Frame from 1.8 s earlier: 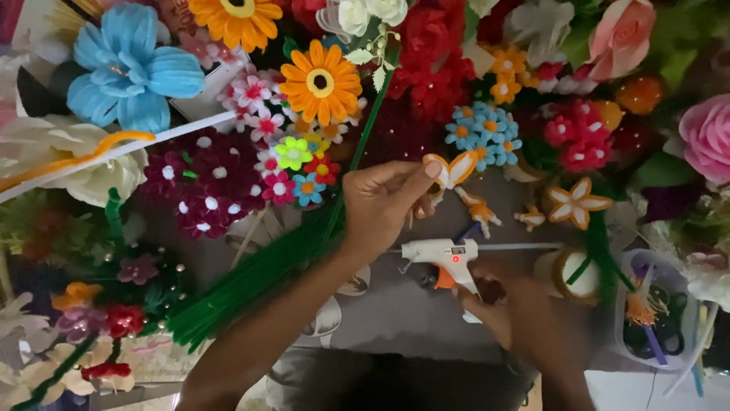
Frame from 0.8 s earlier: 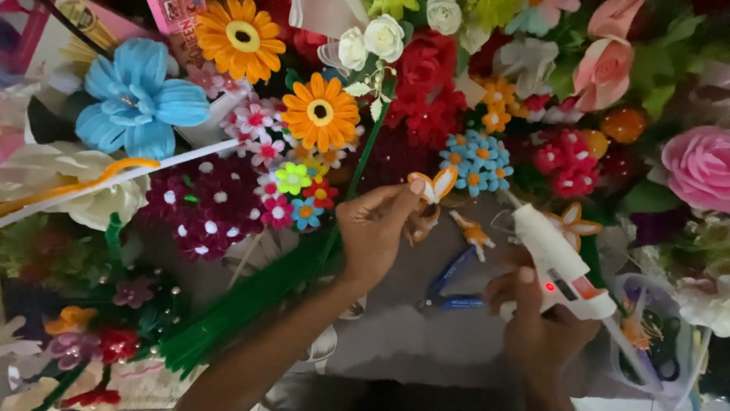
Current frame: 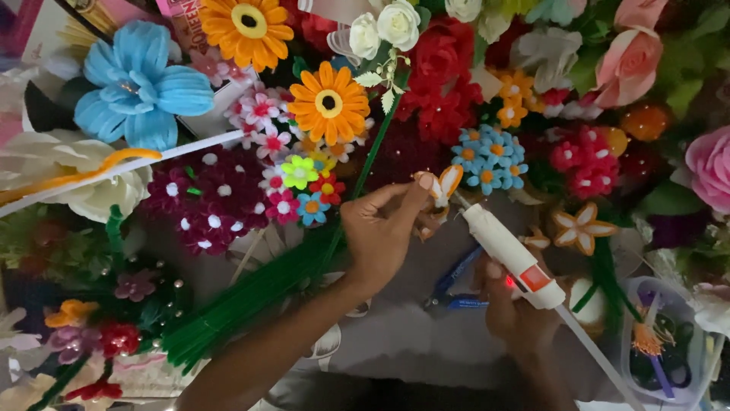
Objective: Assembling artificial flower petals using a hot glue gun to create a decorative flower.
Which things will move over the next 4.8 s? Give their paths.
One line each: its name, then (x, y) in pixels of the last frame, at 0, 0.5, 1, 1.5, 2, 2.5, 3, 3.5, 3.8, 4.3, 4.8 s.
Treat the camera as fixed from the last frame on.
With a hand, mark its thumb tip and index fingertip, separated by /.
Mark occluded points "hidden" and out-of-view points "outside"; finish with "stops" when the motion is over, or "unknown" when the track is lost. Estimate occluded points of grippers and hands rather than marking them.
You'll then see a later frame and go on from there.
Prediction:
white hot glue gun: (516, 258) (515, 254) (514, 253) (510, 254) (509, 255) (504, 258) (502, 259) (475, 265) (452, 271) stops
joined orange and white petals: (440, 187) (441, 186) (441, 186) (438, 184) (439, 183) (437, 183) (438, 182) (432, 174) (433, 174) (438, 178) (439, 178)
left hand: (427, 184)/(434, 192) (428, 185)/(434, 193) (427, 186)/(434, 188) (425, 185)/(431, 183) (424, 184)/(427, 183) (423, 182)/(432, 191) (421, 183)/(429, 188) (415, 182)/(423, 180) (416, 182)/(424, 182) (422, 185)/(430, 186) (429, 177)/(432, 183)
right hand: (490, 266)/(489, 269) (493, 264)/(504, 266) (490, 263)/(503, 257) (489, 265)/(502, 266) (483, 267)/(499, 261) (485, 268)/(481, 267) (481, 271)/(484, 279) (450, 271)/(468, 313) (436, 282)/(435, 293) (442, 278)/(452, 313) (441, 271)/(467, 315)

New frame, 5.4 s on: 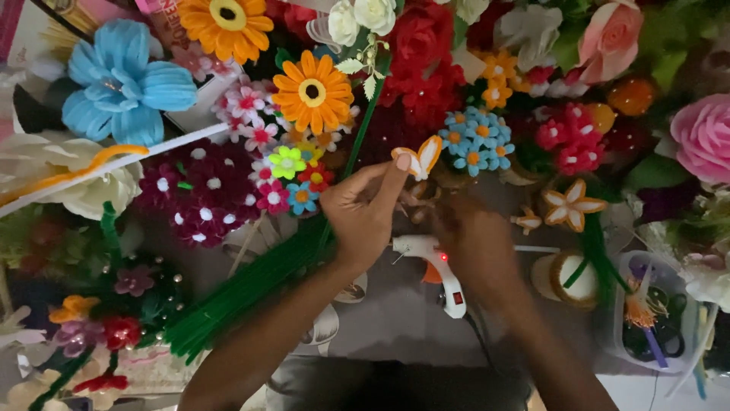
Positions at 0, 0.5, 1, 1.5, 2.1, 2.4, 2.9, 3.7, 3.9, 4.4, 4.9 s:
joined orange and white petals: (419, 160) (415, 159) (412, 158) (428, 171) (431, 173) (426, 169) (431, 169) (442, 172) (443, 173) stops
single orange and white petal: (406, 201) (413, 208) (419, 214) (452, 178) (453, 183) (463, 177) (458, 172) (473, 168) (474, 171) stops
left hand: (408, 161)/(411, 165) (404, 161)/(406, 164) (404, 158)/(407, 161) (425, 165)/(430, 176) (425, 168)/(426, 177) (416, 165)/(421, 174) (425, 173)/(427, 176) (459, 196)/(444, 178) (459, 197)/(446, 181) (459, 200)/(450, 183) (458, 202)/(450, 187)
right hand: (430, 216)/(442, 216) (410, 209)/(421, 215) (418, 230)/(428, 211) (448, 196)/(456, 189) (446, 198)/(457, 192) (456, 194)/(466, 192) (447, 187)/(457, 185) (458, 186)/(467, 185) (456, 188)/(466, 186) (457, 193)/(465, 188) (458, 192)/(463, 190)

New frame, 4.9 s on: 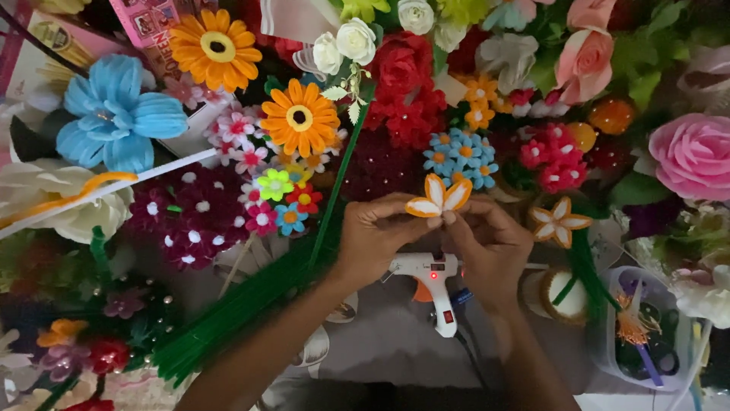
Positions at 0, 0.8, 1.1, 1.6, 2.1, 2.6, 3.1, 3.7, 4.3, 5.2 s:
single orange and white petal: (457, 195) (459, 197) (457, 196) (457, 197) (456, 199) (453, 199) (454, 201) (460, 203) (459, 206) (463, 214)
right hand: (443, 211)/(448, 209) (444, 213)/(452, 209) (444, 212)/(449, 209) (441, 210)/(442, 210) (441, 211)/(442, 213) (438, 213)/(441, 215) (436, 213)/(439, 212) (444, 220)/(450, 211) (441, 218)/(446, 218) (475, 203)/(467, 215)

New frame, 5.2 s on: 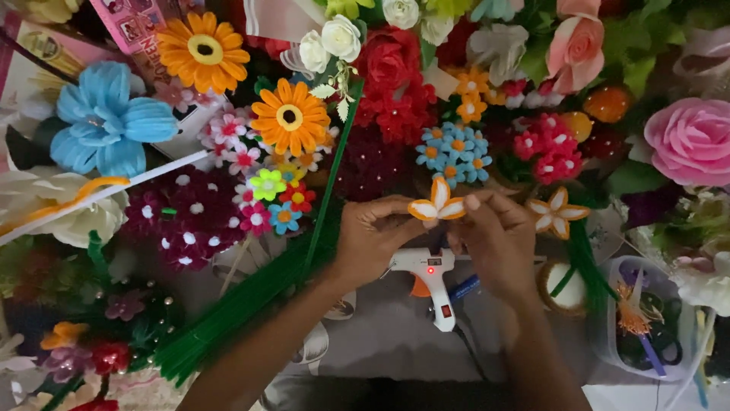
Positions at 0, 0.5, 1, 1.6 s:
right hand: (467, 196)/(460, 209) (463, 200)/(453, 207) (461, 199)/(450, 205) (487, 195)/(452, 195)

